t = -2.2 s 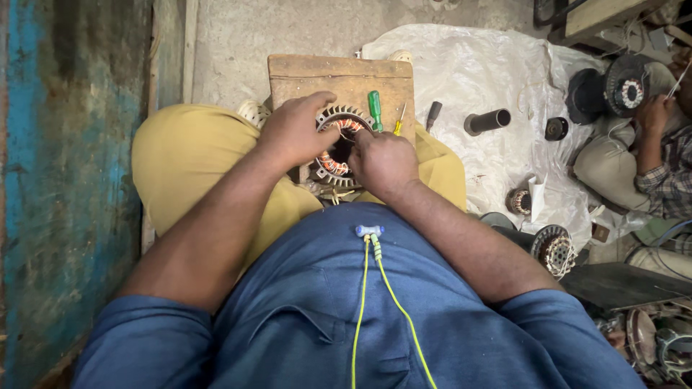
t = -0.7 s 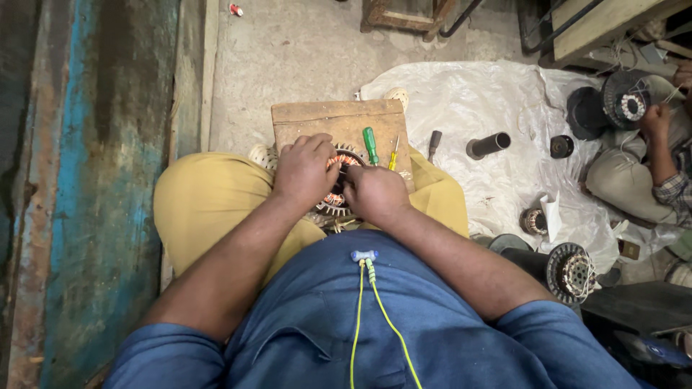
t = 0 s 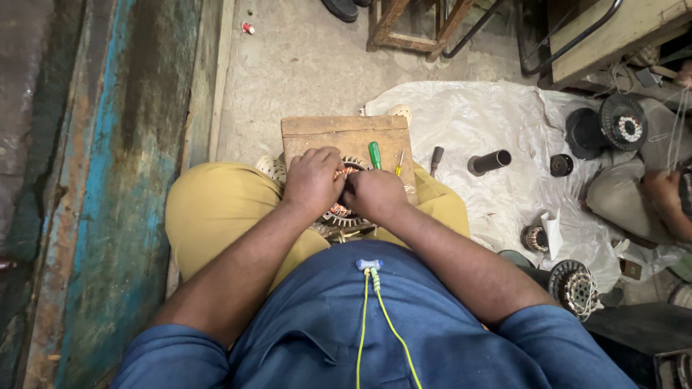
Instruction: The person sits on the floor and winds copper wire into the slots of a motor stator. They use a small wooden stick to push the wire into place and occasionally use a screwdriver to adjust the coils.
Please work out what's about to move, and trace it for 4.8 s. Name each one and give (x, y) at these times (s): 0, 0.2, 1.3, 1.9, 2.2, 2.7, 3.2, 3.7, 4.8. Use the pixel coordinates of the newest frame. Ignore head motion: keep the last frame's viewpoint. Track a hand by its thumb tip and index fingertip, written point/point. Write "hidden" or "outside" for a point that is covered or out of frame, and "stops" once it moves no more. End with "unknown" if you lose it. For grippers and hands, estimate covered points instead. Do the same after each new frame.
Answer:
left hand: (341, 177)/(339, 167) (342, 179)/(338, 168) (337, 177)/(338, 167) (327, 165)/(328, 155) (332, 169)/(334, 163) (329, 170)/(337, 165) (332, 173)/(338, 168) (331, 173)/(339, 164) (334, 181)/(339, 174)

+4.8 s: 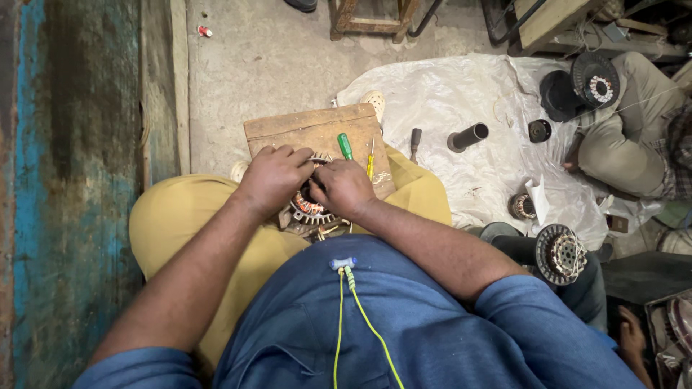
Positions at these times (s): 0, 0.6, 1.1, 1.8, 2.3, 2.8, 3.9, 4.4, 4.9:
thin wire with lacing thread: hidden hidden (318, 177) (296, 151) (315, 167) (319, 170) (319, 168) (349, 143) (384, 153)
left hand: (300, 180)/(305, 172) (303, 177)/(307, 167) (301, 164)/(304, 153) (279, 133)/(281, 129) (307, 150)/(307, 140) (302, 178)/(309, 167) (302, 159)/(301, 149) (294, 171)/(296, 160) (290, 154)/(288, 142)
right hand: (311, 186)/(323, 182) (312, 188)/(326, 187) (320, 198)/(332, 195) (325, 190)/(333, 192) (319, 163)/(318, 155) (328, 158)/(326, 155) (337, 151)/(333, 151) (365, 126)/(360, 121) (405, 124)/(403, 110)

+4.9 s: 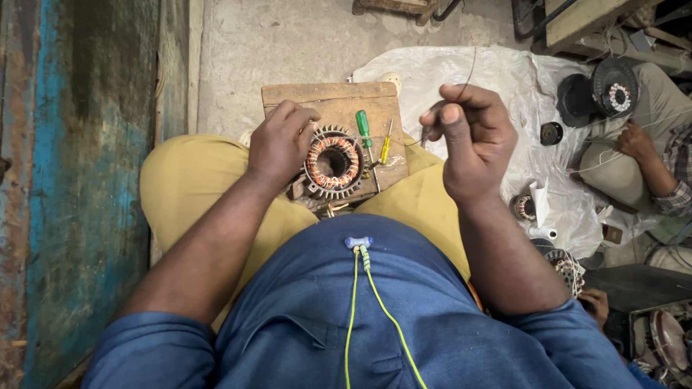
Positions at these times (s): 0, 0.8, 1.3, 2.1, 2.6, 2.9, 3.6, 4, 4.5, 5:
thin wire with lacing thread: (422, 138) (353, 142) (341, 131) (329, 126) (329, 126) (360, 118) (378, 123) (398, 127) (410, 133) (415, 136)
left hand: (314, 129)/(314, 115) (319, 122)/(323, 120) (331, 137)/(330, 126) (324, 133)/(327, 112) (312, 120)/(321, 102) (331, 135)/(339, 122) (329, 137)/(334, 127) (311, 122)/(320, 110) (333, 144)/(335, 133) (323, 145)/(323, 137)
right hand: (451, 110)/(449, 95) (381, 133)/(374, 123) (358, 135)/(353, 125) (339, 146)/(335, 119) (346, 132)/(343, 123) (386, 102)/(382, 91) (429, 110)/(427, 103) (493, 113)/(493, 99) (543, 118)/(541, 104) (535, 115)/(534, 104)

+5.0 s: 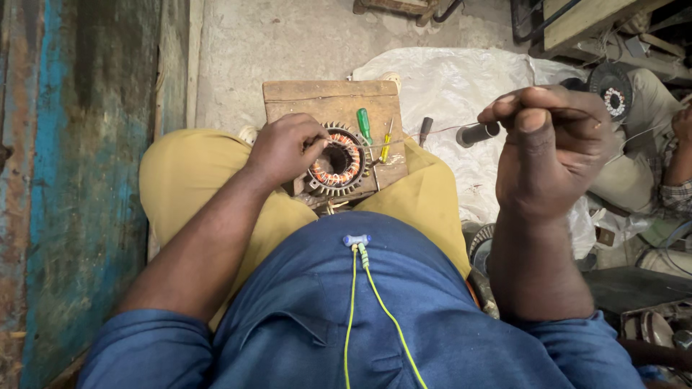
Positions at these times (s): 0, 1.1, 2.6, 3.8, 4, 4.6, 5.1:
motor stator with copper windings: (335, 160) (334, 160) (334, 160) (321, 161) stops
thin wire with lacing thread: (416, 136) (437, 162) (403, 183) (339, 120) (322, 119) (332, 147) (331, 148)
left hand: (324, 144)/(323, 137) (340, 111)/(335, 107) (343, 92)/(340, 90) (350, 104)/(348, 94) (308, 111)/(303, 95) (308, 156)/(307, 120) (308, 157)/(308, 120)
right hand: (537, 117)/(536, 106) (526, 130)/(520, 126) (475, 150)/(468, 141) (336, 137)/(351, 137) (336, 131)/(356, 141) (338, 133)/(353, 140) (343, 137)/(354, 141)

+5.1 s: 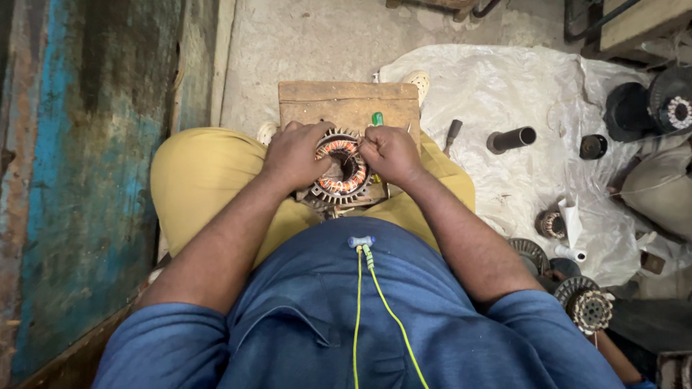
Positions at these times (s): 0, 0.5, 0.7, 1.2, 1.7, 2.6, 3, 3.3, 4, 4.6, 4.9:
motor stator with copper windings: (341, 168) (340, 165) (342, 166) (341, 165) (341, 165) (344, 162) (346, 162) (348, 163) (350, 157) (348, 155) (352, 159)
thin wire with lacing thread: (351, 153) (360, 141) (363, 141) (362, 140) (366, 141) (407, 178) (435, 194) (456, 189) (453, 191) (388, 165) (379, 182)
left hand: (328, 161)/(330, 125) (327, 159)/(330, 125) (329, 159)/(330, 127) (326, 158)/(328, 124) (331, 159)/(335, 124) (333, 161)/(342, 137) (335, 160)/(345, 136) (337, 162)/(344, 135) (347, 164)/(356, 139) (363, 168)/(372, 147) (373, 186)/(376, 184)
right hand: (363, 143)/(374, 148) (376, 127)/(366, 137) (375, 118)/(377, 136) (374, 124)/(382, 142) (379, 127)/(380, 145) (441, 189)/(428, 204) (538, 194)/(497, 182) (595, 198)/(556, 179) (586, 199)/(545, 186) (399, 178)/(384, 193) (377, 192)/(372, 210)

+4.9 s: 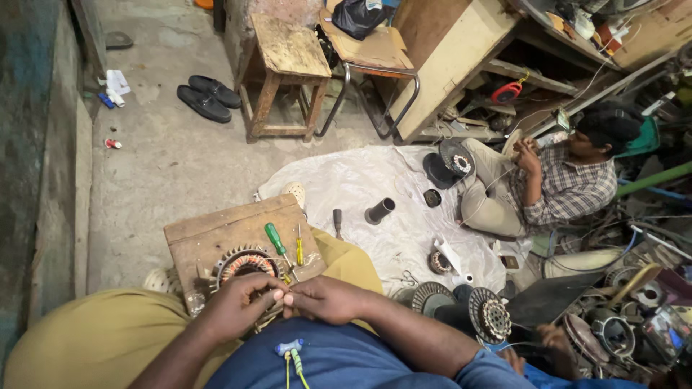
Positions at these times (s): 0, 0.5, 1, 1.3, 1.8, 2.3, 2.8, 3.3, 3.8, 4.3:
motor stator with copper windings: (248, 277) (248, 277) (248, 277) (248, 277) (248, 277) (246, 286) (251, 292) (245, 290) stops
thin wire with lacing thread: (287, 289) (290, 286) (281, 274) (281, 290) (288, 296) (292, 284) (286, 289) (256, 286) (251, 283) (252, 276)
left hand: (281, 294)/(285, 291) (286, 284)/(289, 284) (263, 267)/(273, 272) (270, 271)/(277, 277) (277, 282)/(282, 284) (237, 265)/(234, 250) (246, 265)/(248, 256) (226, 262)/(225, 256) stops
right hand: (286, 300)/(289, 317) (284, 300)/(293, 303) (292, 287)/(290, 278) (291, 306)/(283, 299) (300, 315)/(290, 310) (323, 311)/(321, 305) (321, 318)/(317, 311) (277, 298)/(274, 294) (271, 294)/(271, 288) (268, 292)/(269, 288)

